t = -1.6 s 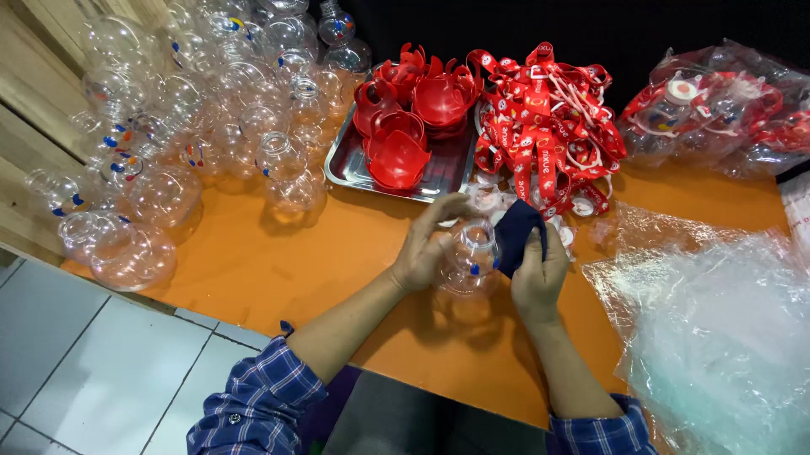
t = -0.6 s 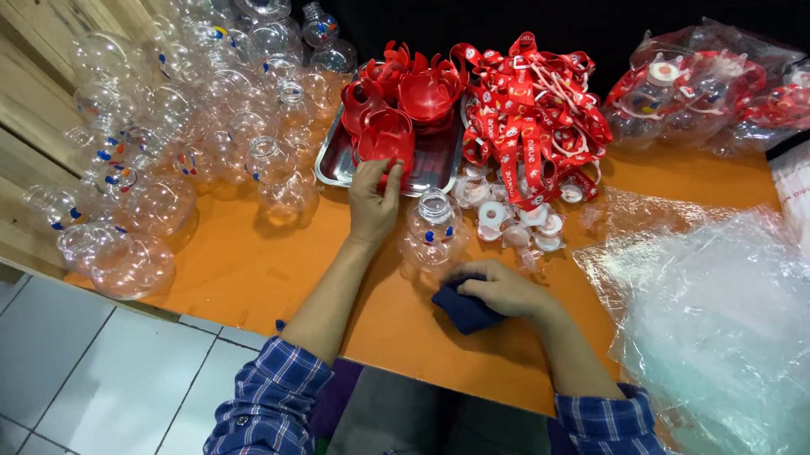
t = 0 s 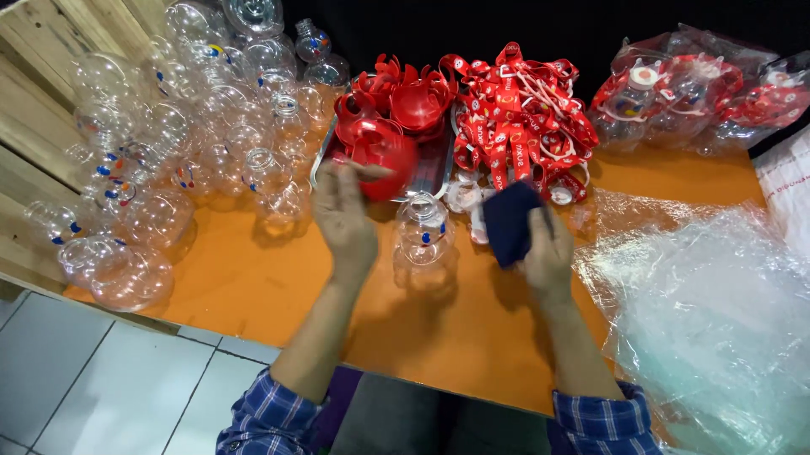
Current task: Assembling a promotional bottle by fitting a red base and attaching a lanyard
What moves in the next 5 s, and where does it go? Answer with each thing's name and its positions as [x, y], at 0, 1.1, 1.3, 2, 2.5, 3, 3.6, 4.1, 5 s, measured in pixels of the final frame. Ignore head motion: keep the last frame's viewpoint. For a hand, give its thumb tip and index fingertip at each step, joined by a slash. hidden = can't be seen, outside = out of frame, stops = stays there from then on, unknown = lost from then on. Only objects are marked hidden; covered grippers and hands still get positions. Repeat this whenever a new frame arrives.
dark blue cloth: [510, 221] [533, 205] [505, 205] [542, 204] [543, 201] [556, 193] [560, 176] [567, 179] [527, 235]
red plastic bottle base: [381, 162] [522, 223] [496, 230] [515, 234] [520, 227] [526, 197] [526, 185] [539, 199] [518, 231]
left hand: [343, 169]/[363, 172] [528, 261]/[547, 215] [505, 251]/[520, 241] [512, 232]/[525, 206] [518, 227]/[529, 224] [527, 193]/[534, 182] [526, 191]/[530, 191] [517, 194]/[531, 190] [522, 192]/[539, 191]
right hand: [532, 212]/[522, 204] [541, 233]/[540, 192] [507, 240]/[503, 200] [557, 231]/[534, 214] [551, 236]/[563, 194] [532, 235]/[559, 196] [532, 217]/[555, 178] [588, 186]/[562, 202] [517, 225]/[519, 219]

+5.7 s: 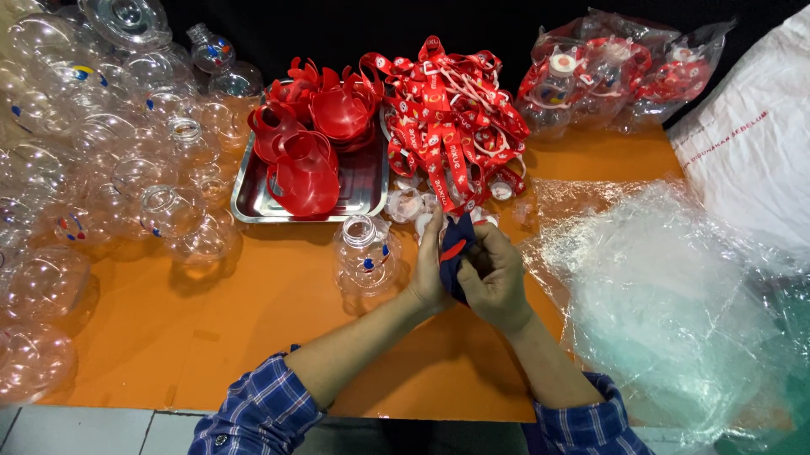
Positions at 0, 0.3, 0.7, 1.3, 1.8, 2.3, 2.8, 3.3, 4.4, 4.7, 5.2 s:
dark blue cloth: [456, 257] [458, 243] [457, 248] [451, 252] [458, 249] [443, 277] [446, 267] [444, 248] [448, 255] [457, 218] [435, 254]
red plastic bottle base: [452, 252] [451, 256] [448, 259] [446, 254] [453, 250] [444, 240] [443, 241] [441, 237] [443, 241] [447, 256] [440, 230]
left hand: [437, 213]/[483, 228] [437, 206]/[473, 218] [448, 206]/[478, 214] [442, 211]/[473, 223] [445, 210]/[473, 218] [429, 187]/[479, 214] [440, 197]/[475, 208] [424, 201]/[459, 222] [432, 195]/[478, 222] [429, 186]/[470, 204] [427, 185]/[478, 214]
right hand: [458, 257]/[456, 245] [452, 249]/[461, 244] [454, 245]/[463, 240] [460, 242]/[464, 237] [460, 230]/[471, 233] [435, 271]/[433, 262] [443, 259]/[446, 253] [449, 253]/[453, 248] [443, 257]/[446, 253] [460, 222]/[462, 216] [435, 265]/[429, 253]

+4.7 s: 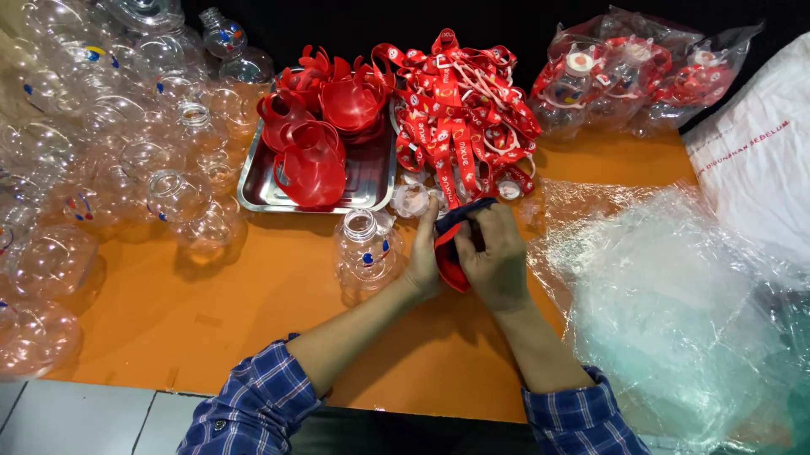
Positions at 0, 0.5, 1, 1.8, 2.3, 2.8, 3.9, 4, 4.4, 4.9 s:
dark blue cloth: [463, 217] [438, 252] [514, 224] [483, 212] [478, 218] [485, 213] [463, 208] [465, 208] [462, 204] [467, 202]
red plastic bottle base: [451, 255] [446, 228] [476, 229] [461, 219] [465, 229] [470, 220] [453, 230] [454, 230] hidden hidden
left hand: [436, 182]/[477, 204] [434, 182]/[485, 215] [452, 199]/[472, 201] [474, 218]/[480, 224] [482, 254]/[486, 239] [480, 255]/[478, 256] [446, 219]/[468, 226] [453, 219]/[473, 224] [434, 189]/[477, 194] [436, 185]/[485, 182]
right hand: [466, 221]/[469, 215] [438, 263]/[432, 250] [473, 237]/[482, 218] [482, 224]/[479, 182] [469, 235]/[473, 187] [488, 227]/[473, 185] [460, 238]/[458, 192] [458, 240]/[460, 192] [450, 233]/[461, 190] [456, 230]/[462, 189]

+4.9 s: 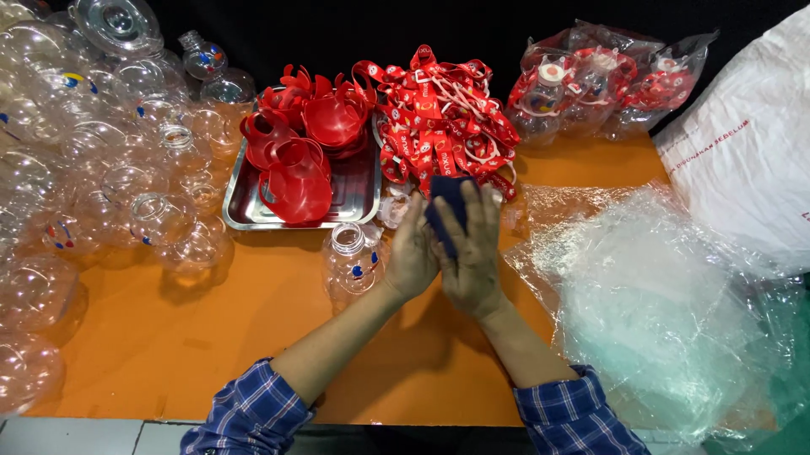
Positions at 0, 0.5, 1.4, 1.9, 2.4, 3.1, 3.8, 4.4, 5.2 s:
dark blue cloth: [445, 211] [449, 210] [498, 196] [463, 204] [497, 194] [479, 198] [474, 211] [498, 226] [502, 225]
red plastic bottle base: hidden hidden [477, 225] [456, 230] [469, 224] [458, 235] [461, 245] [470, 250] [449, 245]
left hand: [414, 196]/[462, 191] [424, 200]/[454, 189] [476, 233]/[490, 231] [476, 255]/[470, 261] [453, 216]/[472, 205] [433, 219]/[445, 222] [449, 241]/[455, 254] [444, 227]/[453, 240] [431, 231]/[450, 203]
right hand: [436, 239]/[439, 199] [451, 230]/[454, 186] [510, 215]/[501, 180] [479, 228]/[450, 198] [505, 214]/[489, 179] [501, 215]/[483, 191] [483, 223]/[465, 194] [507, 203]/[488, 220] [515, 209]/[506, 207]

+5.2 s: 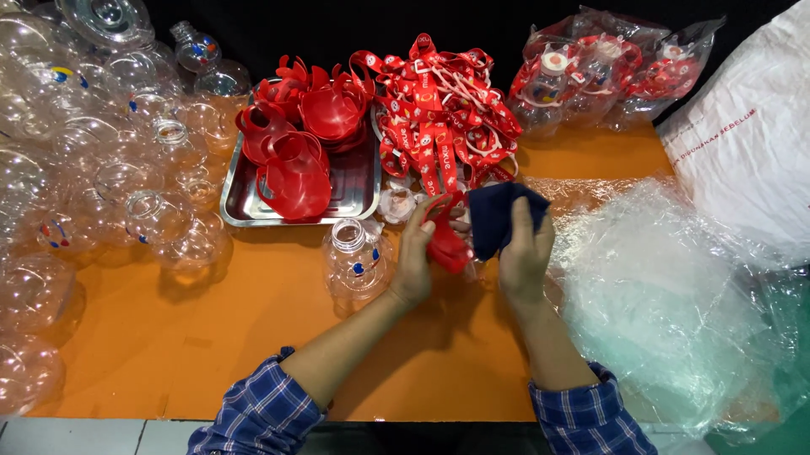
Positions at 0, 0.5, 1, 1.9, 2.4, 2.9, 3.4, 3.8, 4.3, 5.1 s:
dark blue cloth: [501, 216] [457, 238] [445, 242] [426, 246] [429, 243] [451, 239] [445, 242] [469, 217] [437, 255] [435, 265]
red plastic bottle base: [447, 236] [431, 252] [429, 261] [433, 230] [436, 230] [446, 268] [440, 265] [448, 253] [445, 228] [437, 229]
left hand: [429, 222]/[448, 194] [427, 222]/[445, 202] [422, 216]/[444, 208] [416, 205]/[442, 196] [411, 207]/[444, 202] [427, 221]/[451, 215] [424, 216]/[446, 208] [425, 223]/[451, 216] [428, 217]/[467, 212] [419, 213]/[450, 200]
right hand: [515, 200]/[505, 198] [456, 227]/[466, 208] [452, 235]/[459, 223] [426, 264]/[420, 252] [442, 268]/[426, 256] [451, 230]/[447, 225] [447, 260]/[441, 238] [466, 237]/[471, 214] [438, 275]/[429, 254] [415, 296]/[421, 252]

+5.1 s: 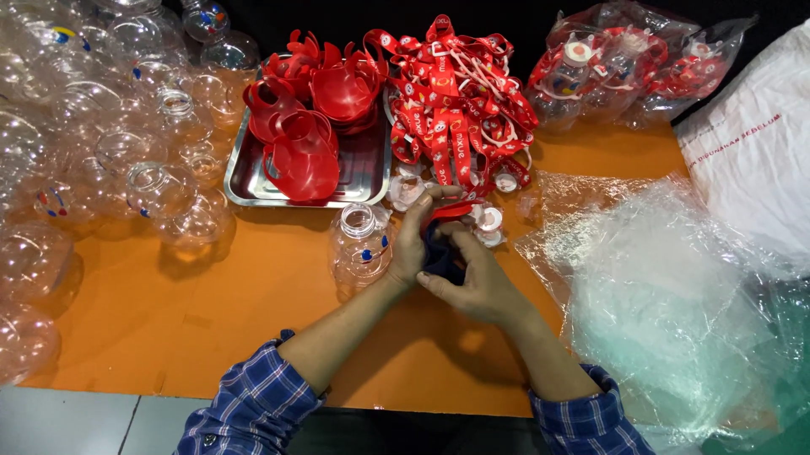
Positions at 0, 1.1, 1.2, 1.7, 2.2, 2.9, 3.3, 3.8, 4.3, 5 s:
dark blue cloth: [442, 253] [477, 217] [466, 219] [448, 221] [468, 222] [489, 196] [512, 190] [458, 206] [458, 204] [450, 212]
red plastic bottle base: [445, 216] [446, 218] [441, 207] hidden hidden [470, 215] [478, 226] [446, 214] [447, 215] [464, 195]
left hand: [428, 198]/[460, 187] [436, 190]/[459, 200] [429, 189]/[453, 200] [432, 212]/[446, 205] [481, 264]/[483, 256] [460, 224]/[469, 220] [452, 218]/[463, 221] [452, 207]/[461, 200] [424, 203]/[435, 197] [424, 193]/[442, 186]
right hand: [420, 283]/[428, 239] [458, 231]/[465, 189] [452, 241]/[455, 205] [442, 239]/[438, 194] [467, 235]/[455, 195] [498, 217]/[489, 175] [512, 203]/[486, 178] [444, 232]/[447, 191] [447, 232]/[450, 190] [436, 243]/[427, 208]

